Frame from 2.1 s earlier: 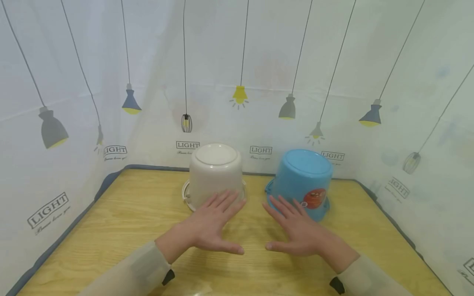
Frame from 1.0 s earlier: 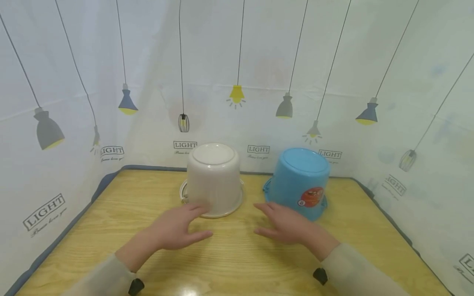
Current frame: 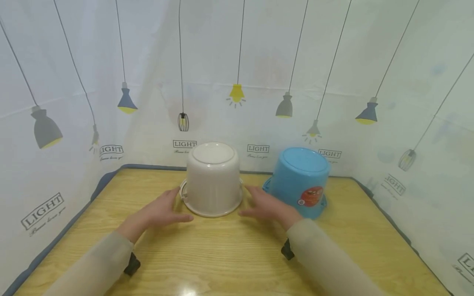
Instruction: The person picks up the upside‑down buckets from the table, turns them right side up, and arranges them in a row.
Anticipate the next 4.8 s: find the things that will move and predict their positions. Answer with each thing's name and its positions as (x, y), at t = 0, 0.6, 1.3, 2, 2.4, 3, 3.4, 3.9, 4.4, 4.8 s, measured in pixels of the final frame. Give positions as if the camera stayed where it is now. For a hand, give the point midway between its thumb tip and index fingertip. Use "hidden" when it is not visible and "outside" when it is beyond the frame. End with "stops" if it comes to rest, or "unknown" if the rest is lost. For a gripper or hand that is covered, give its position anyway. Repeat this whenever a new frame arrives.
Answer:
white plastic bucket: (213, 179) (213, 179) (212, 180) (210, 180) (208, 177) (208, 170) (209, 164) (209, 156) (212, 152) (212, 157)
left hand: (191, 197) (197, 197) (195, 198) (191, 197) (189, 194) (187, 189) (186, 185) (182, 178) stops
right hand: (242, 195) (235, 193) (234, 194) (234, 196) (233, 193) (235, 186) (239, 183) (242, 179) (247, 173) (248, 173)

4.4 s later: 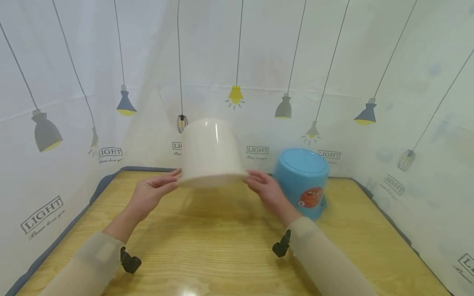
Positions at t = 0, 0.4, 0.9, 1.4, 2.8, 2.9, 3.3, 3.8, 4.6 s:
white plastic bucket: (211, 154) (211, 158) (211, 164) (209, 170) (210, 169) (209, 169) (210, 173) stops
left hand: (184, 179) (182, 177) (180, 172) (178, 172) (178, 158) stops
right hand: (247, 175) (247, 175) (246, 172) (246, 172) (246, 157) (246, 156) (245, 154) (241, 154) (241, 153)

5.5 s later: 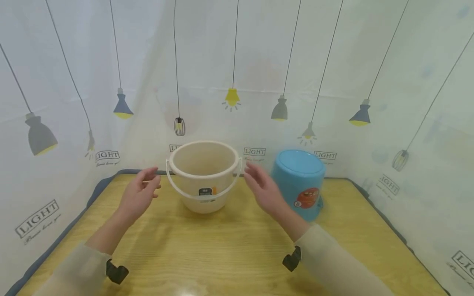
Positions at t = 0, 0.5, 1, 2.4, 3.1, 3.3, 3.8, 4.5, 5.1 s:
blue plastic bucket: (295, 185) (295, 185) (295, 185) (295, 185) (294, 186) (294, 186) (296, 181) (298, 170) (298, 170)
left hand: (165, 170) (198, 190) (236, 206) (268, 198) (268, 197) (267, 197) (269, 193) (268, 182) (268, 182)
right hand: (245, 167) (249, 193) (276, 208) (312, 207) (307, 206) (307, 206) (311, 203) (319, 194) (324, 188)

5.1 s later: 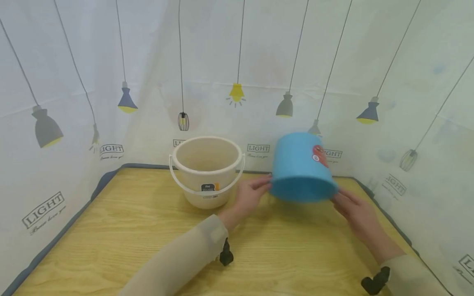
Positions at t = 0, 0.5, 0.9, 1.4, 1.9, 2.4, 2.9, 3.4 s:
blue plastic bucket: (302, 168) (305, 171) (305, 177) (305, 183) (305, 180) (306, 180) (305, 175) (303, 175)
left hand: (272, 180) (272, 179) (270, 177) (268, 177) (268, 175) (269, 169) (269, 160) (269, 156)
right hand: (328, 187) (333, 184) (336, 181) (337, 184) (338, 181) (338, 176) (334, 165) (332, 162)

